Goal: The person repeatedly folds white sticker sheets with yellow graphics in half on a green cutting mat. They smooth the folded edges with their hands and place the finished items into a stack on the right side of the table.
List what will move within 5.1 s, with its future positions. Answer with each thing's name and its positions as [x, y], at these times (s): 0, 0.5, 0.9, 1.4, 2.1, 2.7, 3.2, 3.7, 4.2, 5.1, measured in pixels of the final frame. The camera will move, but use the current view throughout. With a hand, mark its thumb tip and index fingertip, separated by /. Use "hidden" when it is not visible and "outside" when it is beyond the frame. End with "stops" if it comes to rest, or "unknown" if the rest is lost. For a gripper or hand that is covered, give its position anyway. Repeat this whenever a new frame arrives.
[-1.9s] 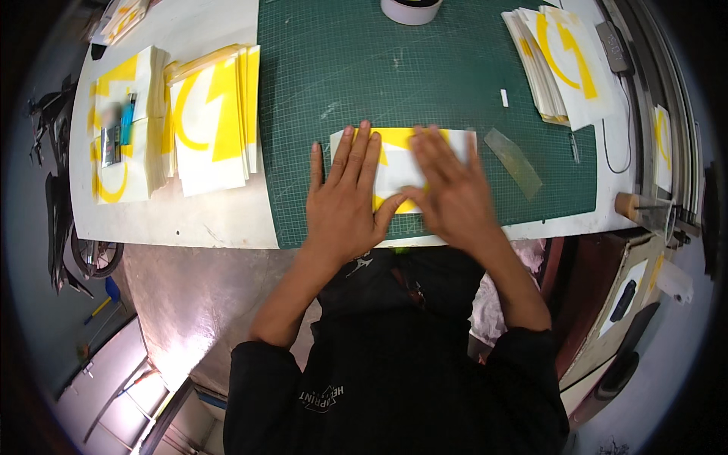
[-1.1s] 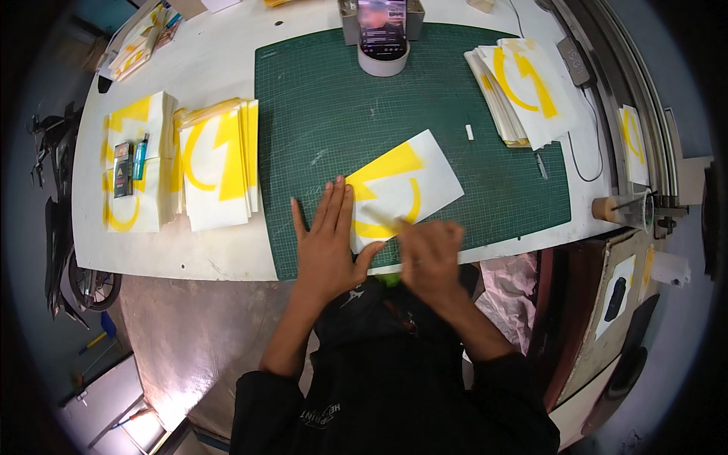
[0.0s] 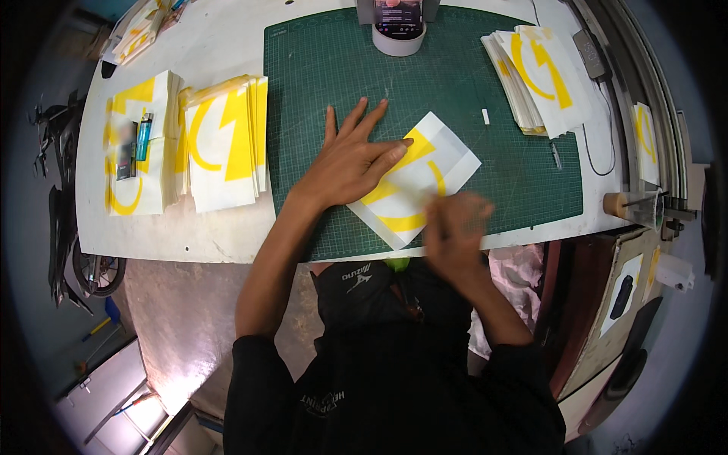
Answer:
white paper bag with yellow graphic: [412, 180] [403, 173] [401, 163] [400, 163] [373, 208] [224, 148] stops
white paper bag with yellow graphic: [549, 80] [549, 80] [549, 80] [549, 80] [549, 80] [548, 81] [472, 148] [421, 189] [433, 200] [405, 215]
clear plastic scraper strip: [419, 200] [403, 255] [397, 217] [494, 154] [502, 163] stops
left hand: [397, 159]/[402, 142] [402, 192]/[393, 154] [396, 219]/[398, 161] [391, 214]/[392, 162] [353, 198]/[340, 169] [290, 179]/[266, 154] [394, 164]/[388, 138] [361, 168]/[363, 172] [369, 192]/[373, 178] [346, 209]/[350, 210]
right hand: [425, 218]/[422, 203] [433, 264]/[423, 259] [413, 223]/[407, 205] [504, 174]/[512, 154] [463, 184]/[482, 155] [560, 141]/[561, 136] [512, 213]/[522, 217] [472, 175]/[481, 165] [495, 206]/[498, 208] [476, 209]/[427, 189]

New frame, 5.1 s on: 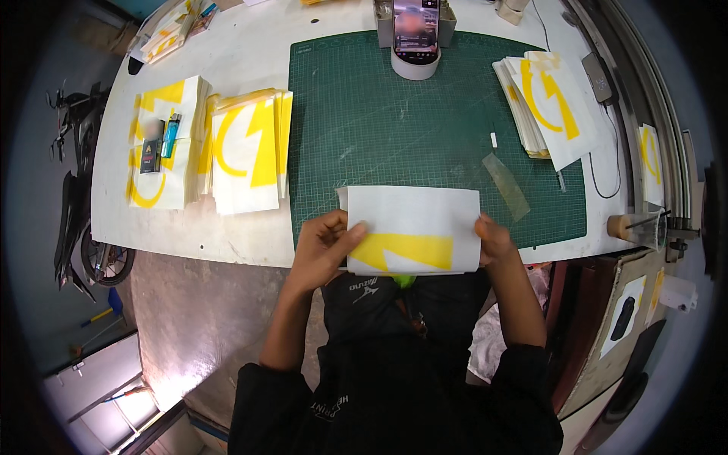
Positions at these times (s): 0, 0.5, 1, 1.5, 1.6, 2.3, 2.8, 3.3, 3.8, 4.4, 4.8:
white paper bag with yellow graphic: [412, 230] [409, 181] [392, 160] [392, 155] [391, 152] [389, 142] [387, 139] [400, 161] [407, 166] [405, 164] [406, 170]
left hand: [356, 222]/[360, 223] [345, 181]/[346, 152] [357, 195]/[330, 165] [378, 201]/[377, 173] [380, 201]/[376, 173] [378, 202]/[374, 164] [378, 209]/[376, 175] [375, 228]/[369, 197] [369, 203]/[359, 185] [378, 214]/[381, 198] [392, 241]/[389, 207]
right hand: [479, 226]/[434, 207] [441, 222]/[462, 167] [434, 191]/[463, 152] [435, 209]/[454, 182] [417, 226]/[431, 198] [385, 234]/[397, 199] [393, 230]/[401, 191] [437, 197]/[462, 161] [439, 201]/[461, 170] [440, 194]/[459, 183] [419, 243]/[421, 220]

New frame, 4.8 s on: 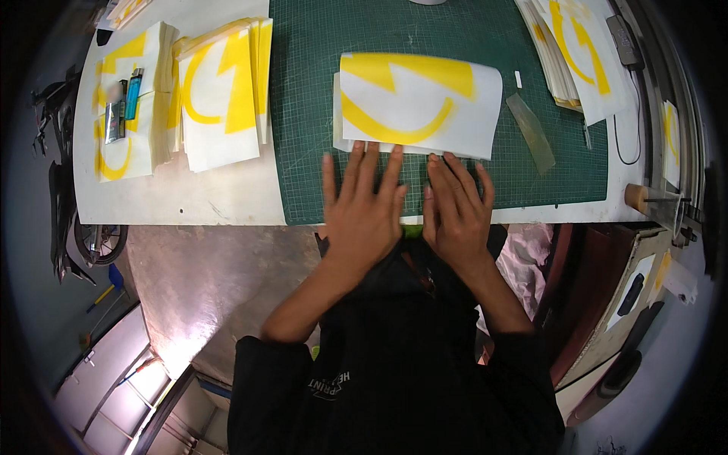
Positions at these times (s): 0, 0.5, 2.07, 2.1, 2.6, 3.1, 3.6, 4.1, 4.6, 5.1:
white paper bag with yellow graphic: [417, 105] [413, 101] [421, 126] [420, 127] [414, 125] [417, 124] [416, 121] [416, 140] stops
left hand: [399, 189]/[394, 149] [370, 186]/[370, 151] [386, 184]/[395, 148] [382, 185]/[391, 146] [380, 184]/[368, 76] [382, 187]/[365, 72] [392, 157]/[398, 129] [391, 198]/[397, 175] [390, 202]/[394, 176] [390, 205]/[397, 172]
right hand: [430, 191]/[434, 164] [466, 190]/[469, 155] [455, 184]/[457, 155] [457, 185]/[458, 154] [445, 194]/[426, 83] [472, 179]/[480, 83] [454, 159]/[446, 132] [448, 197]/[445, 180] [447, 199]/[447, 180] [440, 200]/[440, 172]

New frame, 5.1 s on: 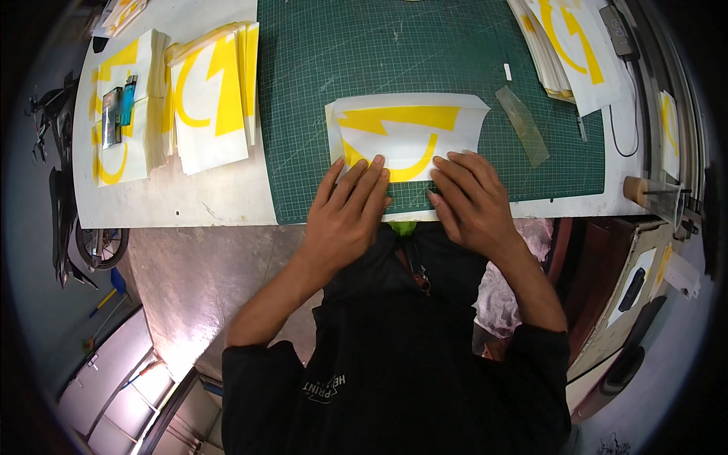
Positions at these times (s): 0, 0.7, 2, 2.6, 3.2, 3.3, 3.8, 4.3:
white paper bag with yellow graphic: [406, 138] [407, 139] [414, 151] [416, 146] [427, 135] [442, 143] [428, 134] [421, 134]
clear plastic scraper strip: [522, 125] [522, 125] [519, 115] [441, 116] [540, 136] [510, 134] [437, 184] [422, 225]
left hand: [382, 203]/[387, 170] [422, 214]/[408, 162] [379, 186]/[363, 129] [402, 193]/[367, 128] [427, 196]/[398, 147] [436, 192]/[412, 150] [407, 122]/[418, 106] [408, 151]/[406, 106]
right hand: [432, 197]/[431, 169] [464, 166]/[466, 137] [508, 136]/[524, 113] [454, 137]/[458, 122] [535, 163]/[543, 157] [523, 159]/[527, 152] [463, 204]/[456, 193] [439, 245]/[439, 237]

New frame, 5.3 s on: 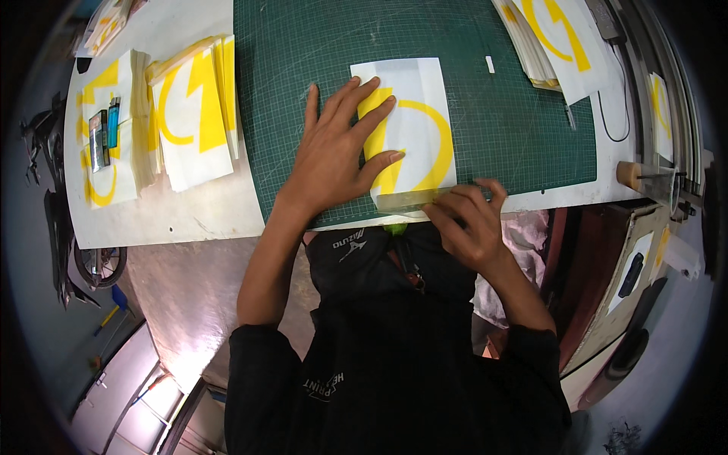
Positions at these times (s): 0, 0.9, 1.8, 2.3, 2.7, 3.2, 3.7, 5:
white paper bag with yellow graphic: hidden [404, 131] [407, 129] [405, 125] [406, 125] [391, 123] [385, 121] [222, 133]
clear plastic scraper strip: [409, 201] [406, 198] [413, 200] [403, 175] [484, 156] [403, 209] [520, 127] [520, 127]
right hand: [436, 223]/[430, 211] [433, 212]/[426, 200] [444, 205]/[442, 198] [423, 185]/[421, 162] [496, 171]/[505, 151] [429, 218]/[435, 194] [478, 161]/[497, 140] [557, 95]/[567, 77]

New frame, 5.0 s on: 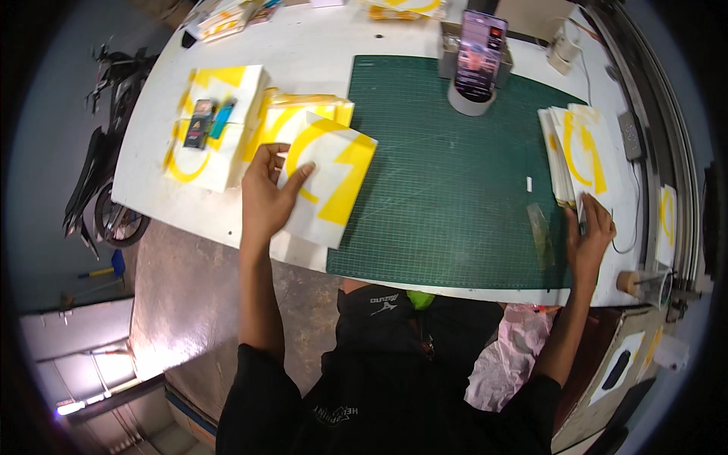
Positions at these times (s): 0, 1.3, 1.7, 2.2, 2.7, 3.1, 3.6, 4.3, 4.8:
white paper bag with yellow graphic: [324, 179] [297, 161] stops
white paper bag with yellow graphic: [586, 156] [448, 245] [456, 261] [456, 281] [456, 247] [455, 243] [455, 220] [447, 199] [447, 192]
left hand: [316, 169]/[296, 152] [382, 226]/[410, 231] [385, 227]/[406, 229] [393, 255]/[407, 264] [382, 233]/[369, 205] [423, 223]/[428, 226] [419, 207]/[425, 184] [414, 221]/[401, 188] [428, 254]/[434, 228]
right hand: [576, 212]/[587, 196] [489, 253]/[494, 243] [508, 270]/[508, 259] [509, 337]/[473, 283] [505, 259]/[476, 233] [491, 255]/[470, 229] [491, 274]/[496, 244] [480, 228]/[488, 224] [474, 220]/[488, 213]

